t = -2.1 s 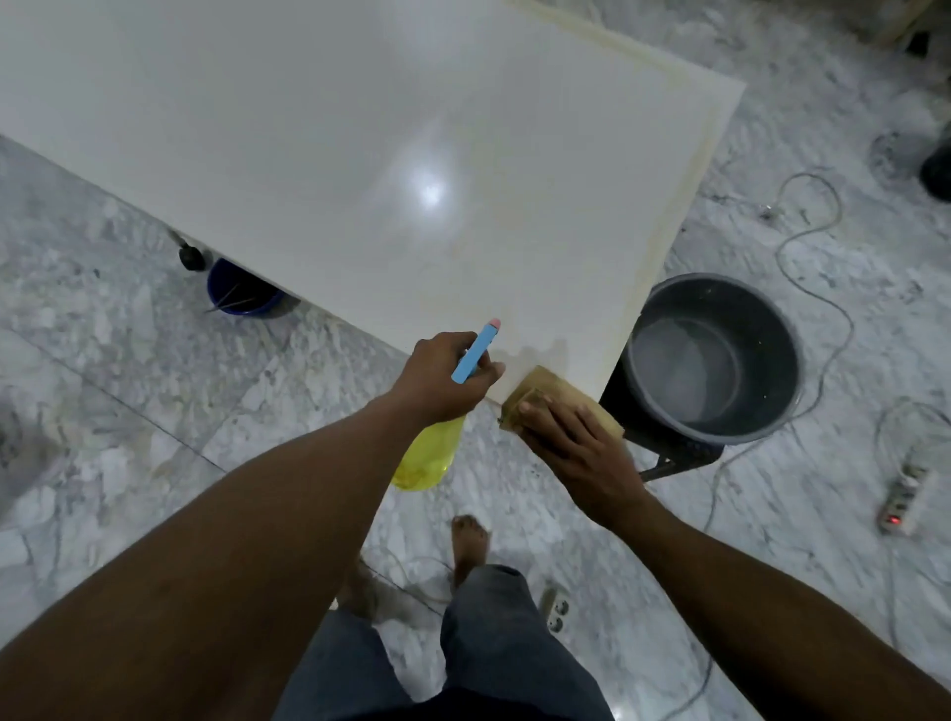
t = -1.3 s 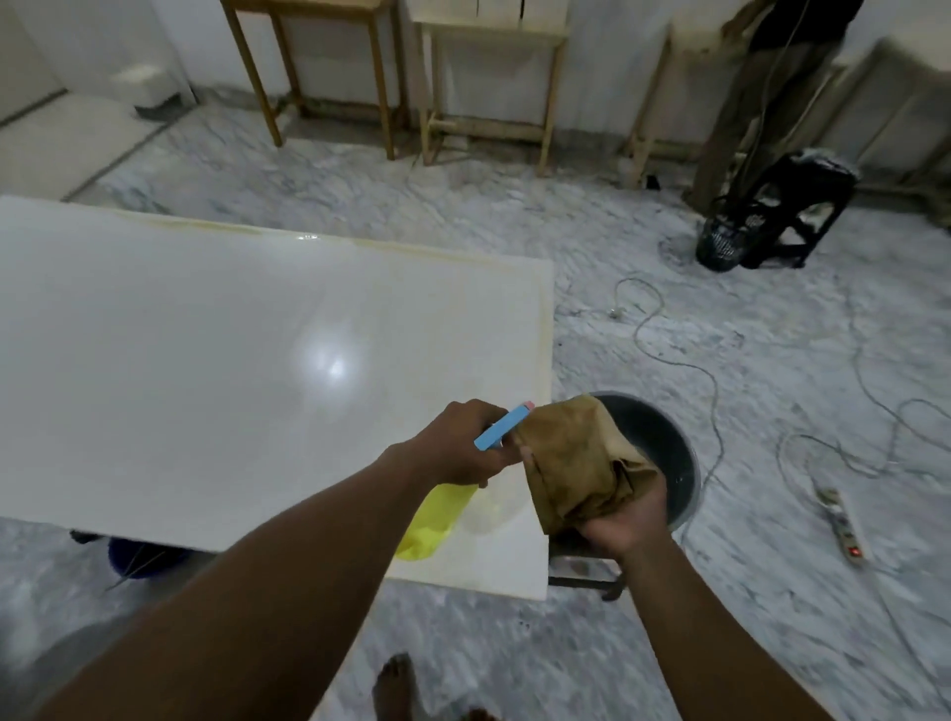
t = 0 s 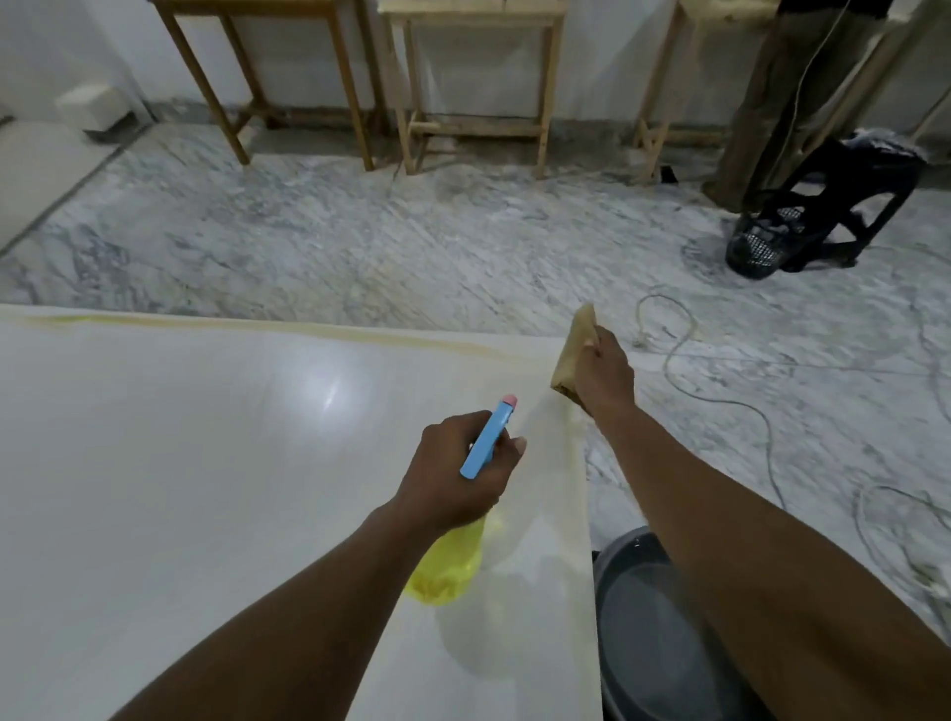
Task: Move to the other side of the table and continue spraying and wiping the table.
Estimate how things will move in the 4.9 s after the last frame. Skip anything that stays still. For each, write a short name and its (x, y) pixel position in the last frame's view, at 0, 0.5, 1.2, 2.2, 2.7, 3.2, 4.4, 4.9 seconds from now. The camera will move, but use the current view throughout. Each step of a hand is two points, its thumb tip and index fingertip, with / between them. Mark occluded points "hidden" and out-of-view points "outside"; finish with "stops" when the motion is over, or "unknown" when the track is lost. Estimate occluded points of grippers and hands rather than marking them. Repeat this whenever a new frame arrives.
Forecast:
yellow spray bottle with blue trigger head: (458, 535) (475, 485) (469, 575) outside outside outside (492, 552) outside
folded tan cloth: (575, 357) (545, 350) (560, 455) outside outside outside (559, 416) (565, 647)
left hand: (518, 437)/(492, 457) (519, 398)/(504, 417) (522, 473)/(501, 496) outside outside outside (553, 475)/(543, 483) (531, 690)/(511, 698)
right hand: (593, 340)/(594, 327) (529, 360)/(541, 334) (537, 477)/(556, 437) outside outside outside (567, 420)/(560, 396) (581, 652)/(573, 611)

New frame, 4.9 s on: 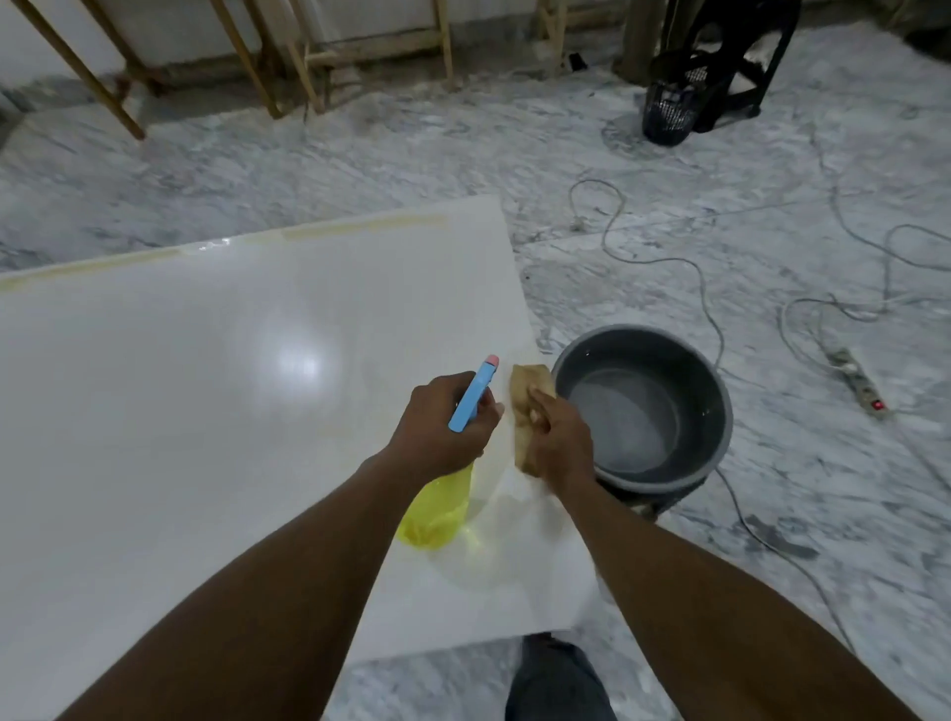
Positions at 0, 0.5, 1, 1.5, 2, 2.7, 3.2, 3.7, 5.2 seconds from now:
yellow spray bottle with blue trigger head: (446, 485) outside outside (742, 529) (949, 397) outside outside (765, 56) (252, 63)
folded tan cloth: (529, 413) (573, 597) outside outside outside outside outside outside (233, 28)
left hand: (492, 402)/(479, 414) (492, 621)/(473, 643) (562, 666)/(534, 687) (838, 449)/(814, 456) outside outside outside outside/(767, 7) (201, 21)/(205, 37)
right hand: (540, 411)/(531, 389) (576, 612)/(571, 576) (663, 702)/(645, 672) outside/(931, 509) outside outside outside outside outside/(202, 26)

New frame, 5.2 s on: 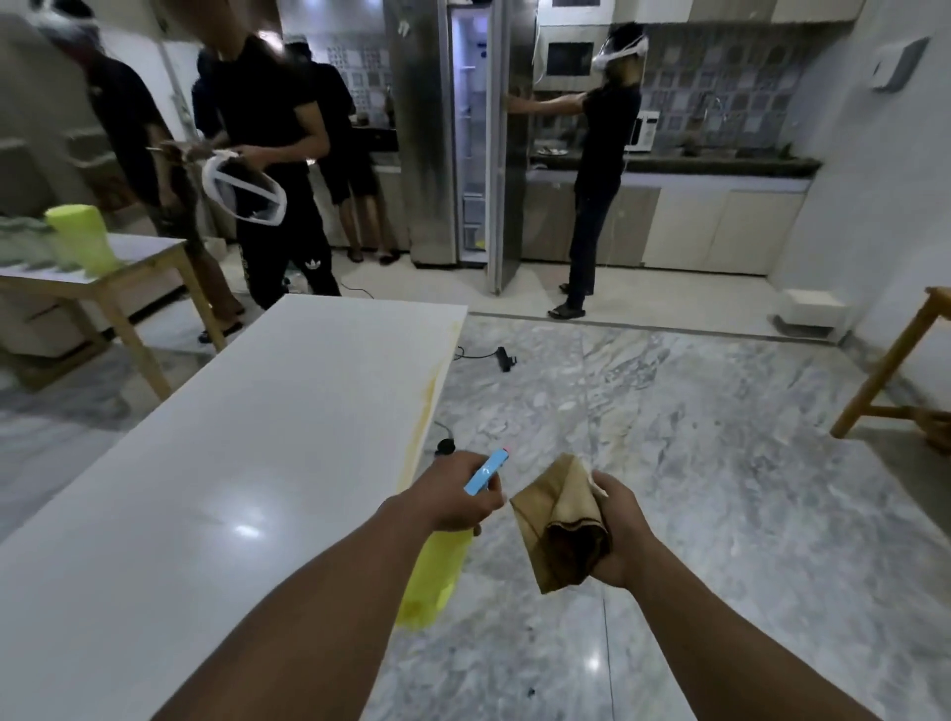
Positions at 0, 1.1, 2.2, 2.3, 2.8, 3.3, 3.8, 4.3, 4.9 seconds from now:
yellow spray bottle with blue trigger head: (446, 549) (419, 325) (417, 295) (414, 297) (413, 309) (411, 329) (372, 383) (355, 419) (335, 519)
folded tan cloth: (560, 523) (469, 291) (453, 300) (450, 303) (448, 305) (443, 324) (429, 367) (411, 402) (397, 466)
left hand: (497, 489)/(486, 493) (453, 307)/(444, 307) (437, 281)/(429, 283) (433, 281)/(425, 285) (427, 294)/(421, 297) (426, 309)/(420, 313) (393, 356)/(387, 357) (379, 385)/(374, 386) (356, 464)/(351, 471)
right hand: (592, 471)/(550, 487) (485, 272)/(459, 283) (450, 288)/(459, 295) (452, 288)/(464, 289) (448, 299)/(460, 295) (443, 316)/(455, 312) (428, 356)/(443, 348) (408, 396)/(424, 383) (386, 468)/(407, 448)

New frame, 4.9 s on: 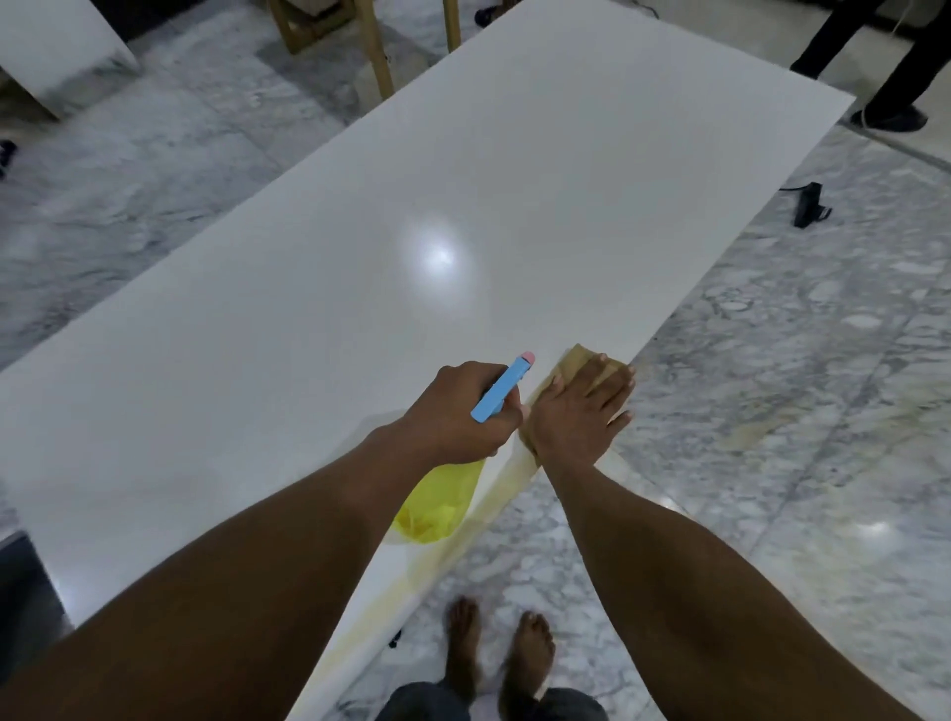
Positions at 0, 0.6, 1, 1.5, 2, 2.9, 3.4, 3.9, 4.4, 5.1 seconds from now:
yellow spray bottle with blue trigger head: (449, 477) (297, 607) outside outside outside outside (725, 456) (831, 191) (857, 62) (841, 93)
folded tan cloth: (576, 384) (484, 481) (378, 596) (268, 719) outside outside (934, 418) (925, 190) (875, 123) (842, 107)
left hand: (514, 401)/(501, 414) (379, 527)/(363, 536) (230, 674)/(209, 690) outside outside outside (850, 444)/(833, 439) (912, 165)/(917, 148) (916, 38)/(910, 32) (893, 69)/(876, 73)
right hand: (560, 380)/(604, 363) (468, 476)/(516, 458) (368, 589)/(423, 567) (256, 715)/(317, 685) outside outside/(660, 648) outside/(921, 363) outside/(916, 154) (914, 103)/(872, 111) (837, 86)/(831, 103)

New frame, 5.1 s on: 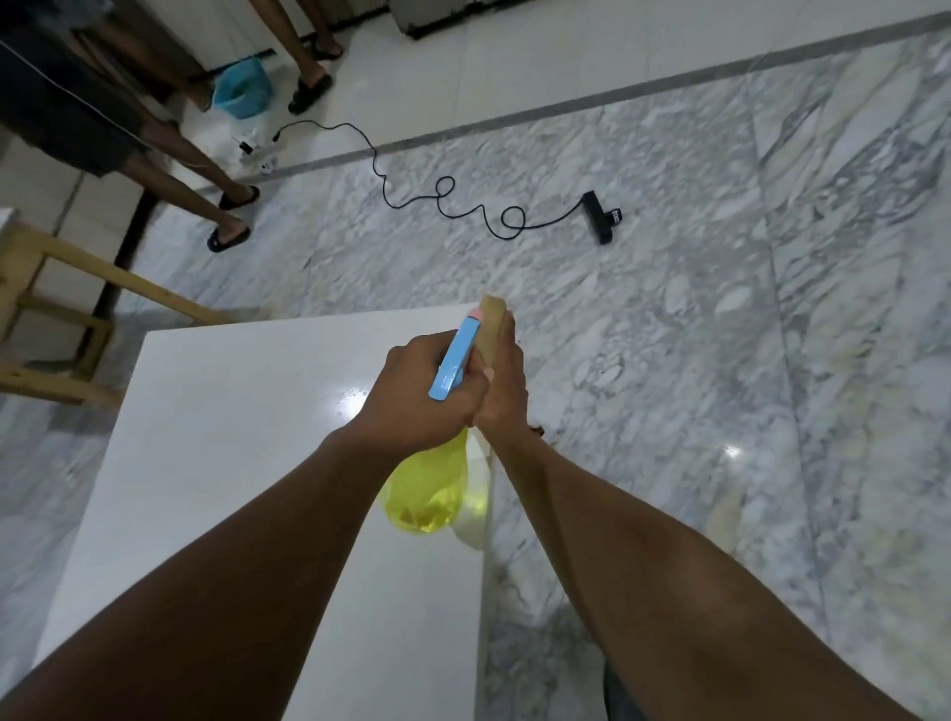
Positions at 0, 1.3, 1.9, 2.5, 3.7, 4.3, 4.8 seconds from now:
yellow spray bottle with blue trigger head: (435, 456) outside outside hidden hidden hidden hidden
folded tan cloth: (490, 334) outside outside outside outside hidden hidden
left hand: (476, 366)/(462, 384) outside outside outside unknown
right hand: (461, 334)/(479, 327) outside outside outside outside unknown

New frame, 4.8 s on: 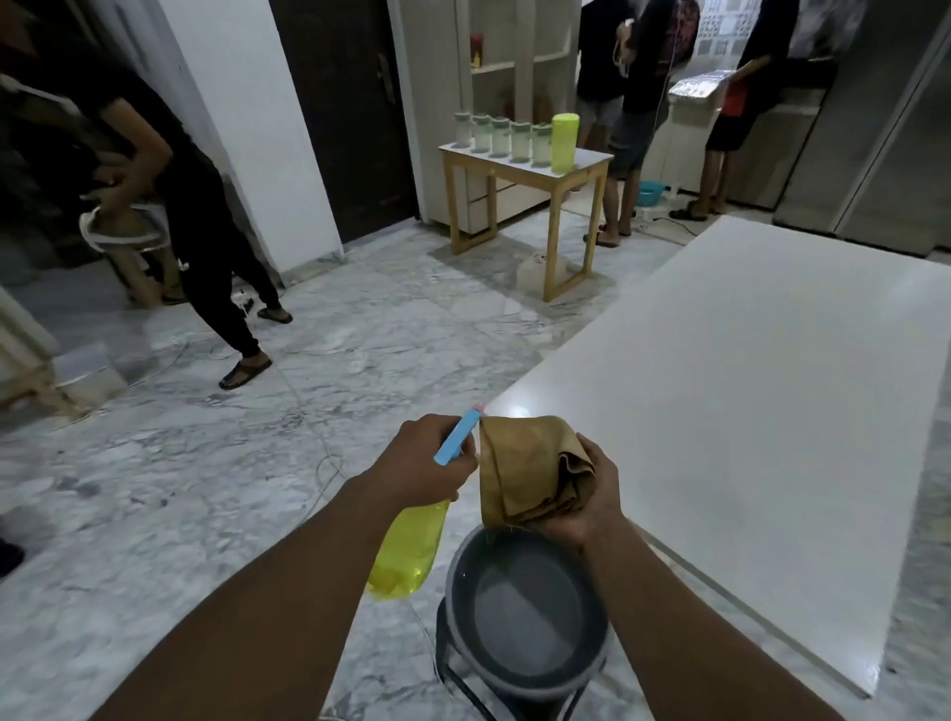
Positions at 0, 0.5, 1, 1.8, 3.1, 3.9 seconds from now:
yellow spray bottle with blue trigger head: (421, 520) (359, 459) (344, 381) (395, 280) (571, 277) (593, 329)
folded tan cloth: (532, 468) (468, 416) (429, 356) (458, 279) (556, 309) (586, 399)
left hand: (470, 454)/(464, 461) (412, 408)/(403, 411) (389, 345)/(383, 346) (432, 264)/(429, 264) (598, 278)/(604, 280) (608, 335)/(628, 343)
right hand: (573, 436)/(523, 434) (506, 379)/(462, 388) (461, 326)/(425, 332) (481, 258)/(462, 263) (585, 299)/(578, 314) (570, 385)/(588, 404)

